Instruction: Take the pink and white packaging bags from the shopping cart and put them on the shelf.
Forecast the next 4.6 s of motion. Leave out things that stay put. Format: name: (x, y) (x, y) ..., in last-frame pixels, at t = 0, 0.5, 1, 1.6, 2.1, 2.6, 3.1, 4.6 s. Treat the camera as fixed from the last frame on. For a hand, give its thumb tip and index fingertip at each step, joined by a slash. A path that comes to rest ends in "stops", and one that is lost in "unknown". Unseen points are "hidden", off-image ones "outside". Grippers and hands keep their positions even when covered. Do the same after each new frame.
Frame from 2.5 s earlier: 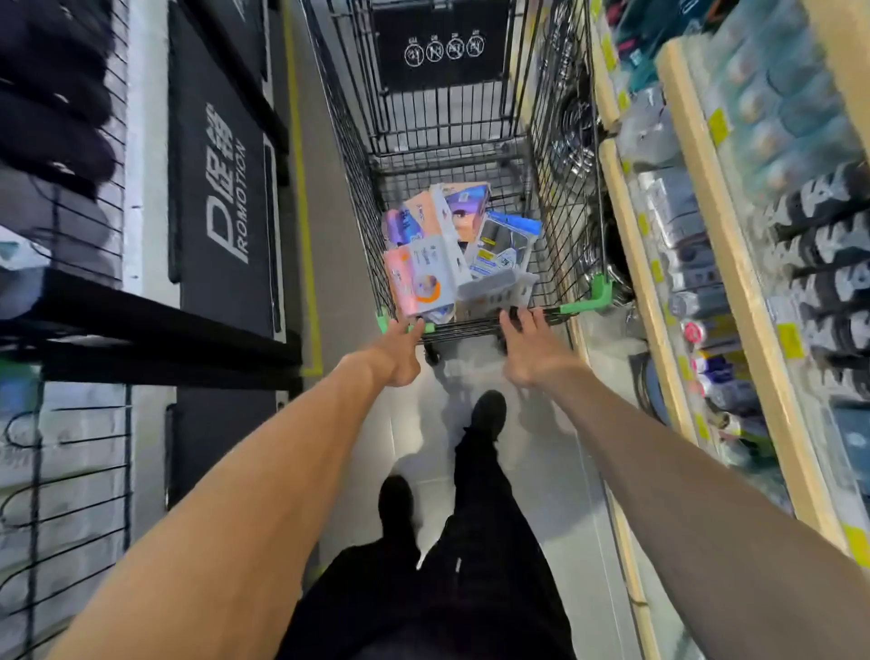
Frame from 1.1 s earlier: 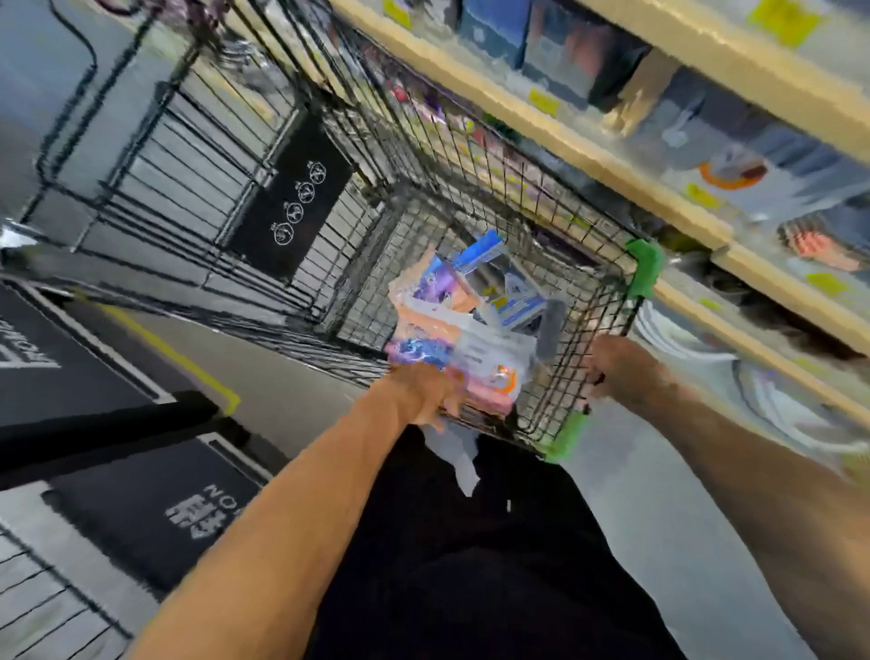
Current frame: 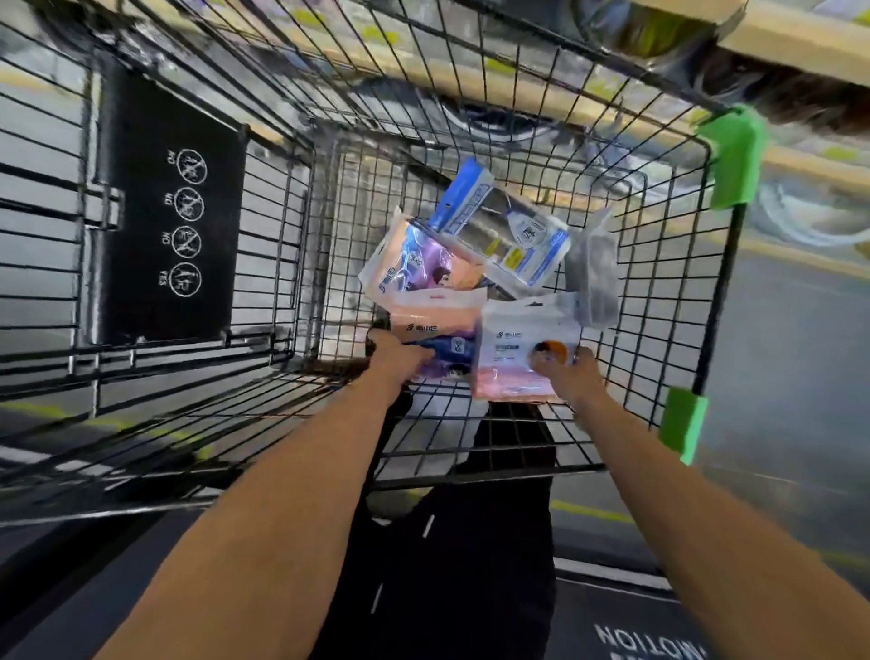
white and pink packaging bag: (523, 351) (503, 345) (501, 350) hidden hidden hidden hidden hidden
peach bag with blue and purple rolls: (438, 336) (440, 335) (447, 322) outside outside outside outside hidden
left hand: (436, 361)/(398, 337) (436, 361)/(411, 329) (446, 338)/(439, 317) outside unknown
right hand: (537, 374)/(560, 362) (510, 359)/(529, 348) (528, 377)/(545, 353) (521, 17)/outside unknown

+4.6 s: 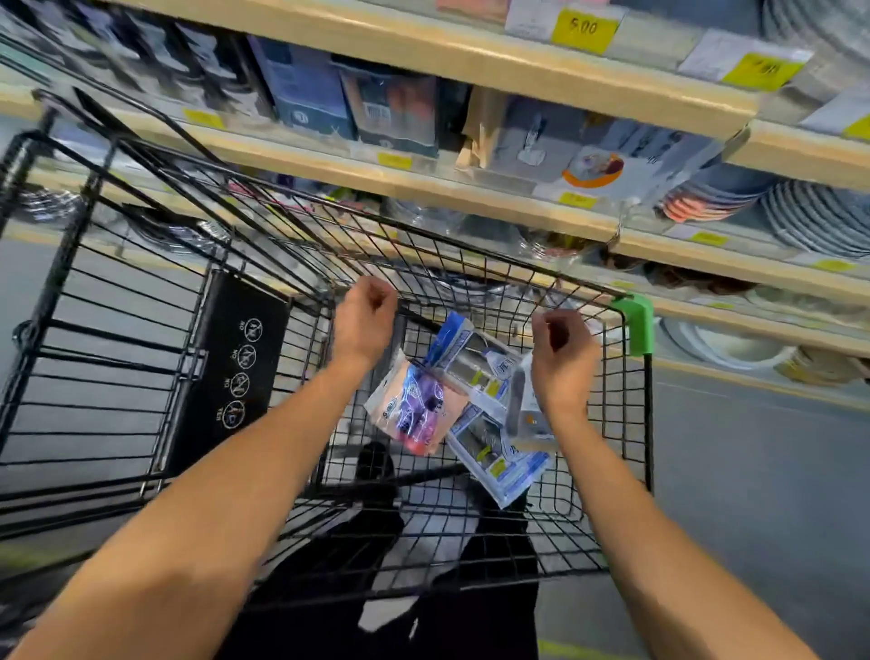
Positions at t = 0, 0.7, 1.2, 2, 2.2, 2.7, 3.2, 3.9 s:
peach bag with purple and pink rolls: (415, 406) (419, 401) (415, 404) (292, 279) (240, 53) outside outside hidden
white and grey packaging bag: (526, 408) (539, 404) (510, 408) (415, 383) (411, 368) (444, 353) (451, 290) outside
left hand: (390, 294)/(393, 293) (414, 421)/(421, 426) (402, 407)/(411, 415) (270, 306)/(270, 264) (235, 138)/(219, 73) outside outside outside
right hand: (541, 313)/(539, 323) (540, 429)/(552, 443) (501, 430)/(537, 424) (411, 448)/(422, 397) (414, 442)/(420, 368) (443, 428)/(468, 339) (449, 349)/(475, 309) outside

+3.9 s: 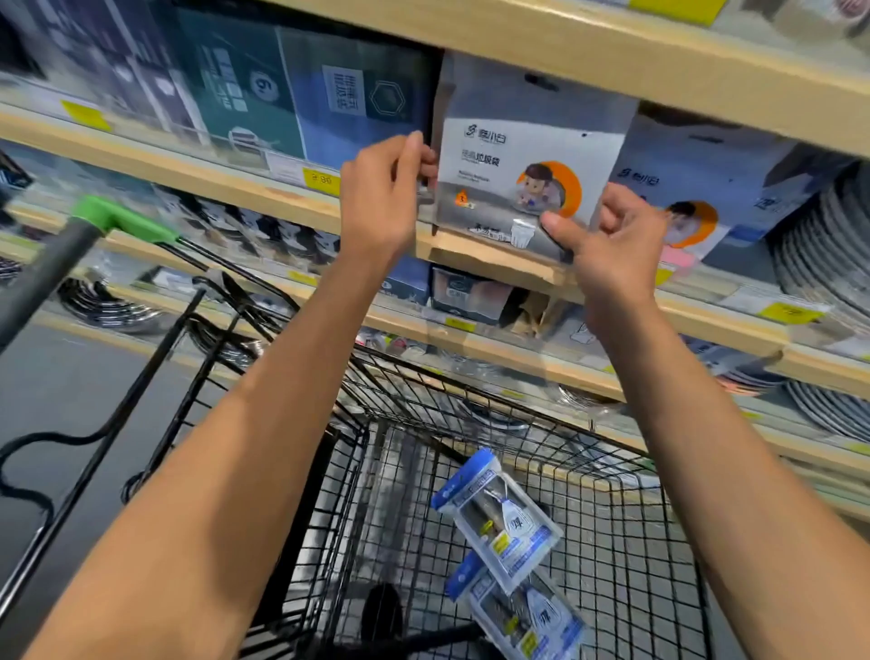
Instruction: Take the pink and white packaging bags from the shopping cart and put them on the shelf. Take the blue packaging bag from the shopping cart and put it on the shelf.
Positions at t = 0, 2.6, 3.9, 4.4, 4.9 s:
white and grey packaging bag: (523, 163) hidden (474, 151) stops
blue packaging bag: (498, 518) (498, 514) (852, 290) (861, 247) (820, 232)
blue packaging bag: (523, 612) (527, 628) (813, 458) (821, 458) (798, 469)
left hand: (419, 136)/(432, 165) (479, 507)/(468, 508) (767, 341)/(743, 285) (832, 217)/(761, 178) (781, 229)/(720, 196)
right hand: (539, 218)/(558, 195) (539, 637)/(560, 611) (813, 548)/(819, 508) (862, 554)/(838, 504) (846, 554)/(807, 508)

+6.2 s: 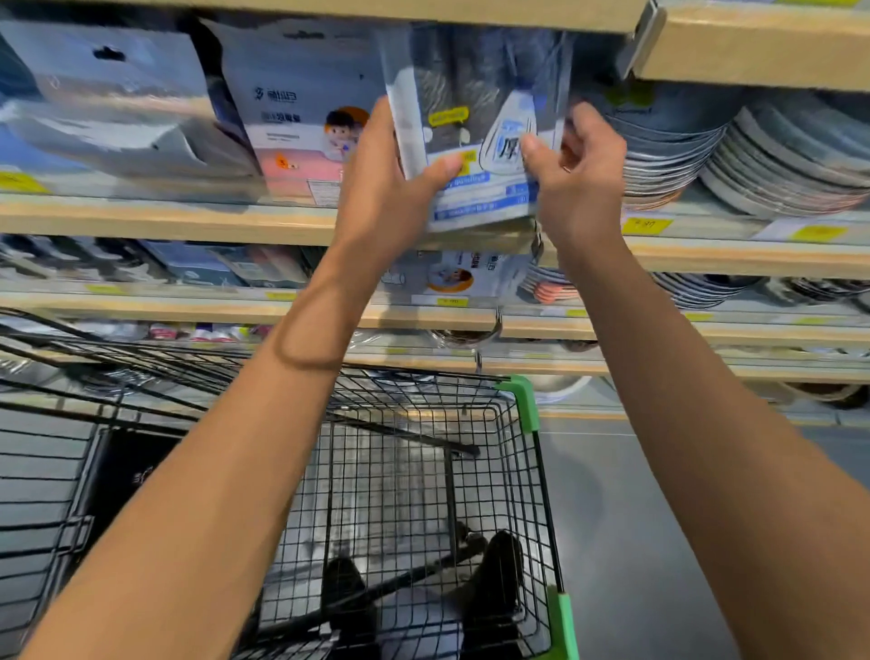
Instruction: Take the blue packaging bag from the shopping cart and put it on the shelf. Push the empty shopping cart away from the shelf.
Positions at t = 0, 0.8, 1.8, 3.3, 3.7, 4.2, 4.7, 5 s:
black wire shopping cart with green corners: (313, 504) (313, 504) (289, 498) (135, 647) outside outside outside outside
blue packaging bag: (478, 122) (485, 114) (483, 152) hidden hidden hidden hidden hidden
left hand: (457, 158)/(428, 122) (446, 130)/(412, 155) (437, 510)/(445, 520) outside outside outside outside outside
right hand: (526, 135)/(534, 131) (513, 204)/(516, 172) (543, 423)/(526, 386) (334, 543)/(338, 539) (163, 534)/(182, 531) outside outside outside

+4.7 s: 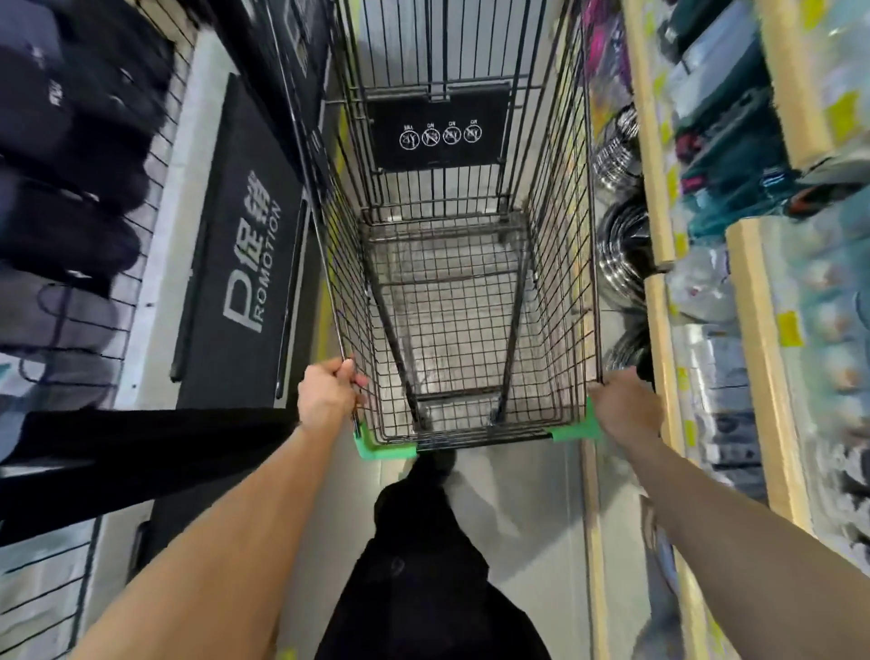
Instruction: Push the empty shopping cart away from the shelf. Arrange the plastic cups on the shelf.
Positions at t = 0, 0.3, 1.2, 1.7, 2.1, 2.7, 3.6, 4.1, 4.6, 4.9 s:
black wire shopping cart with green corners: (449, 272) (458, 183) outside outside outside stops
left hand: (344, 364)/(357, 371) (359, 247)/(372, 252) outside outside outside outside outside (863, 12)/outside (839, 19)/outside (838, 23)/outside
right hand: (602, 388)/(600, 395) (587, 272)/(598, 287) outside outside outside outside outside outside outside outside

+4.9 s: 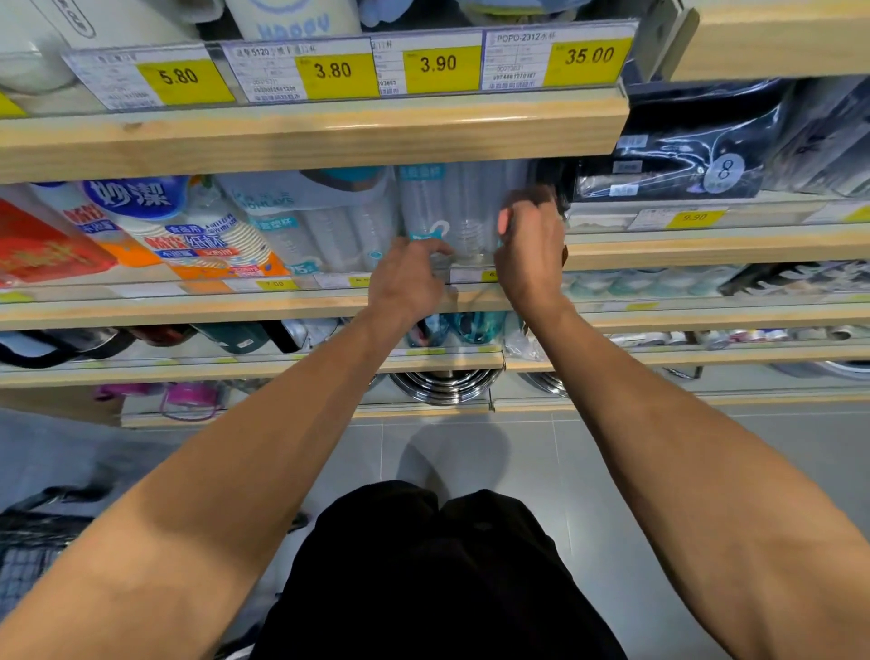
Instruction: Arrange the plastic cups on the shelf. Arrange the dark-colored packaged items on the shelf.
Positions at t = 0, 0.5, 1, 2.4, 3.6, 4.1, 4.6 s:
pack of dark purple boxes: (829, 136) (829, 136) hidden outside outside stops
left hand: (426, 278)/(450, 247) (433, 285)/(448, 256) (294, 235)/(282, 235) outside/(867, 150) outside outside outside
right hand: (527, 242)/(507, 229) (498, 268)/(505, 251) (369, 258)/(368, 228) outside outside outside outside

